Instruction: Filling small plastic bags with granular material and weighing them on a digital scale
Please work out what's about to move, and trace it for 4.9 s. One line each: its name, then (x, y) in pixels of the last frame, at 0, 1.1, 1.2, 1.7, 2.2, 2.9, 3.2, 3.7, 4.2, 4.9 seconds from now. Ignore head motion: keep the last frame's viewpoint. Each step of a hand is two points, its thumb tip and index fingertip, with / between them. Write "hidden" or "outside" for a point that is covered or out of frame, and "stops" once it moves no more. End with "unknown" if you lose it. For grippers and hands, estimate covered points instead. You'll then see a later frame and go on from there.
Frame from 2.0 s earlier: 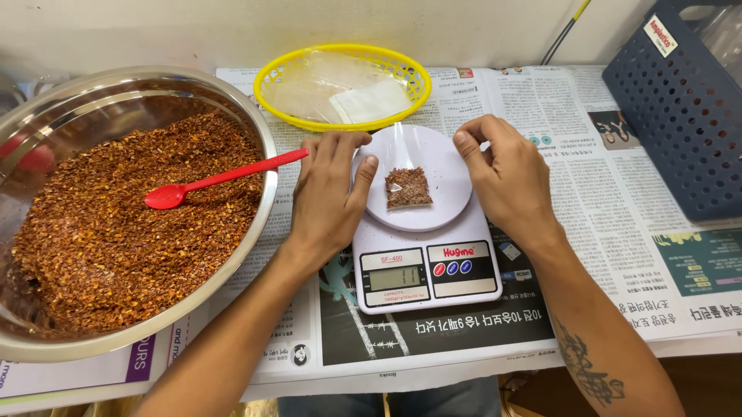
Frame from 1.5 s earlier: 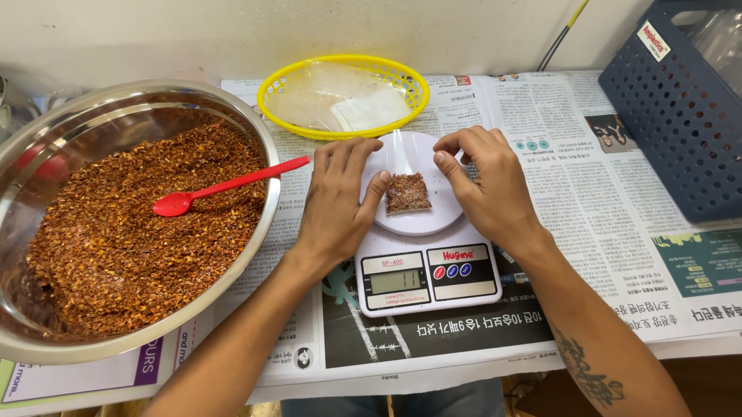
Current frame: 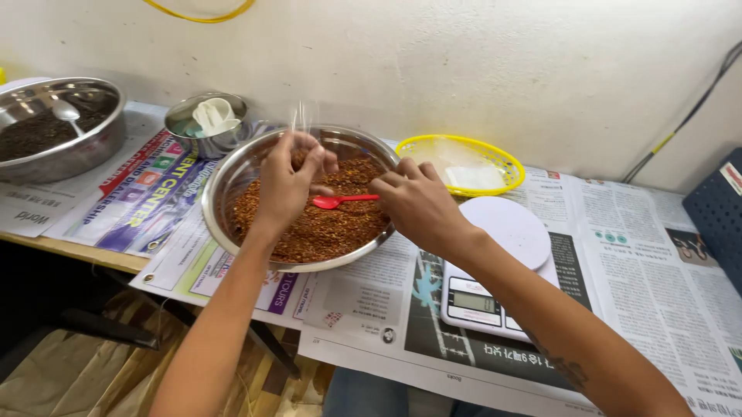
small clear plastic bag of chili flakes: (304, 145) (336, 170) (333, 170) (340, 173) (343, 179) (324, 162) (310, 156) (322, 162) (338, 167) (344, 176)
red plastic spoon: (348, 198) (425, 144) (427, 128) (382, 155) (384, 168) (409, 137) (403, 162) (412, 111) (421, 108) (383, 168)
left hand: (325, 149)/(322, 150) (357, 196)/(346, 161) (359, 193)/(346, 161) (362, 199)/(355, 166) (363, 203)/(355, 176) (338, 180)/(326, 163) (321, 183)/(306, 151) (339, 188)/(327, 175) (347, 203)/(345, 184) (350, 209)/(350, 183)
right hand: (382, 202)/(382, 197) (470, 143)/(457, 149) (469, 118)/(460, 129) (398, 139)/(390, 151) (390, 166)/(398, 161) (424, 141)/(422, 132) (409, 150)/(418, 151) (408, 95)/(426, 110) (429, 75)/(434, 111) (382, 161)/(390, 167)

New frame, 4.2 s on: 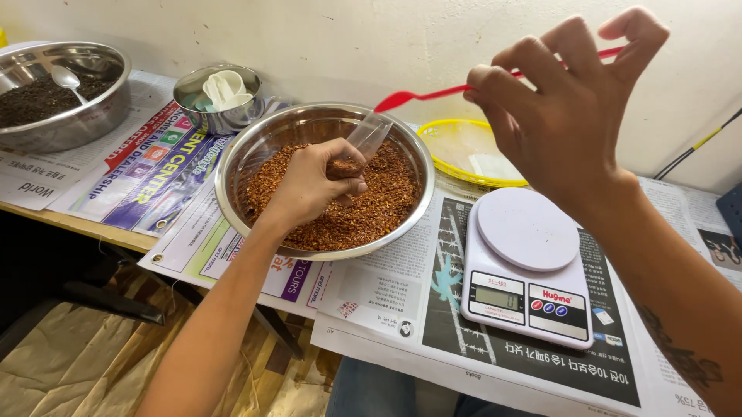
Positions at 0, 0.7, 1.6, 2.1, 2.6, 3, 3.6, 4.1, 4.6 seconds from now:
small clear plastic bag of chili flakes: (357, 151) (363, 161) (360, 158) (366, 155) (365, 155) (349, 144) (302, 134) (485, 158) (559, 177)
red plastic spoon: (458, 89) (407, 154) (402, 148) (408, 145) (410, 144) (419, 116) (391, 175) (382, 194) (382, 194)
left hand: (366, 189)/(365, 169) (369, 196)/(370, 168) (366, 190)/(365, 165) (365, 191)/(364, 167) (369, 190)/(365, 167) (351, 178)/(350, 159) (324, 159)/(324, 136) (496, 180)/(487, 147) (535, 191)/(535, 196)
right hand: (475, 50)/(478, 93) (410, 146)/(419, 154) (413, 151)/(419, 141) (418, 145)/(423, 137) (422, 143)/(424, 137) (431, 117)/(443, 115) (413, 169)/(410, 162) (505, 174)/(507, 161) (569, 183)/(575, 175)

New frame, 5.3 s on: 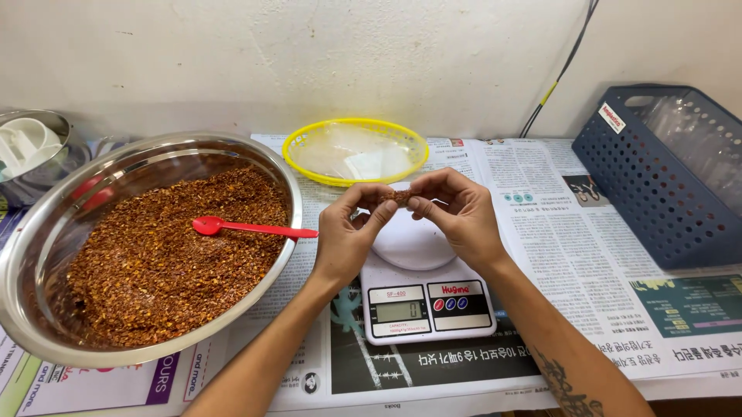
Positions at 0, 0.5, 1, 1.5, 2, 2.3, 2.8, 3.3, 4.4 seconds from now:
small clear plastic bag of chili flakes: (401, 197) (403, 209) (401, 212) (400, 218) (408, 219) (407, 219) (410, 224) stops
left hand: (395, 202)/(393, 194) (399, 202)/(399, 198) (399, 205)/(397, 203) (401, 207)/(398, 209) (406, 207)/(402, 214) (398, 205)/(401, 207) (396, 204)/(397, 211) (399, 215)/(395, 221) (356, 188)/(364, 185)
right hand: (407, 201)/(411, 186) (401, 203)/(400, 197) (399, 206)/(398, 200) (399, 212)/(400, 208) (406, 214)/(405, 210) (417, 207)/(407, 209) (425, 209)/(420, 206) (428, 222)/(428, 198) (442, 177)/(454, 209)

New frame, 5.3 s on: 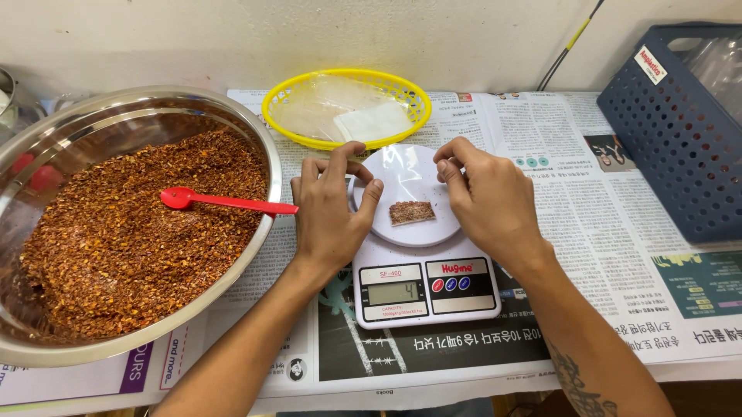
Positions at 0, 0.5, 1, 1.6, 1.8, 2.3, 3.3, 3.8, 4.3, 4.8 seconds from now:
small clear plastic bag of chili flakes: (409, 200) (411, 202) (302, 187) (130, 171) (115, 174) (121, 180) (139, 184) (138, 184) (141, 180) (132, 179)
red plastic spoon: (227, 203) (227, 203) (227, 203) (216, 182) (229, 152) (229, 207) (229, 132) (208, 139) (203, 135) (224, 98)
left hand: (378, 183)/(364, 149) (404, 195)/(384, 136) (329, 191)/(349, 177) (142, 189)/(124, 198) (126, 198)/(107, 203) (123, 205)/(110, 208) (146, 214)/(123, 208) (144, 216)/(125, 213) (151, 217)/(129, 209) (149, 214)/(131, 214)
right hand: (446, 161)/(441, 164) (425, 173)/(436, 135) (331, 142)/(318, 125) (237, 182)/(234, 173) (246, 149)/(243, 142) (230, 202)/(235, 201) (228, 130)/(242, 127) (204, 134)/(220, 138) (202, 135)/(212, 136) (236, 101)/(246, 103)

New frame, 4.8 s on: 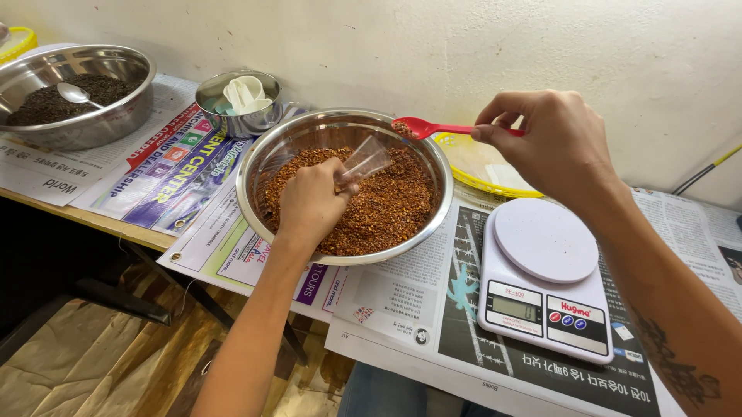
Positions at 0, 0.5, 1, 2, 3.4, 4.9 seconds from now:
small clear plastic bag of chili flakes: (361, 163) (361, 169) (340, 148) (612, 179) (552, 222) (555, 232)
red plastic spoon: (454, 129) (430, 152) (446, 139) (416, 204) stops
left hand: (356, 189)/(345, 186) (357, 193)/(344, 186) (350, 177)/(340, 172) (612, 234)/(578, 176) (546, 213)/(543, 212) (552, 227)/(540, 223)
right hand: (475, 131)/(479, 134) (450, 149)/(452, 150) (466, 143)/(469, 144) (607, 186)/(611, 183) (556, 222)/(557, 217) (545, 234)/(552, 223)

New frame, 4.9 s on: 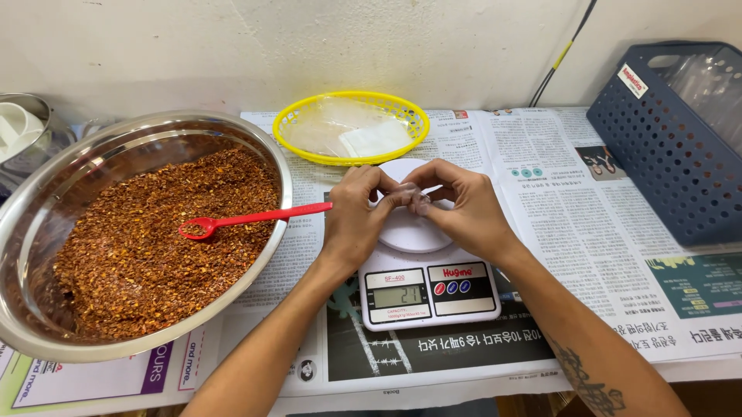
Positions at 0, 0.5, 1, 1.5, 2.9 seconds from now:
left hand: (411, 191)/(399, 190) (408, 187)/(406, 183) (411, 189)/(412, 186) (389, 189)/(391, 164) (387, 176)/(370, 152)
right hand: (405, 202)/(408, 188) (408, 195)/(412, 183) (412, 196)/(419, 183) (419, 193)/(424, 161) (438, 161)/(439, 152)

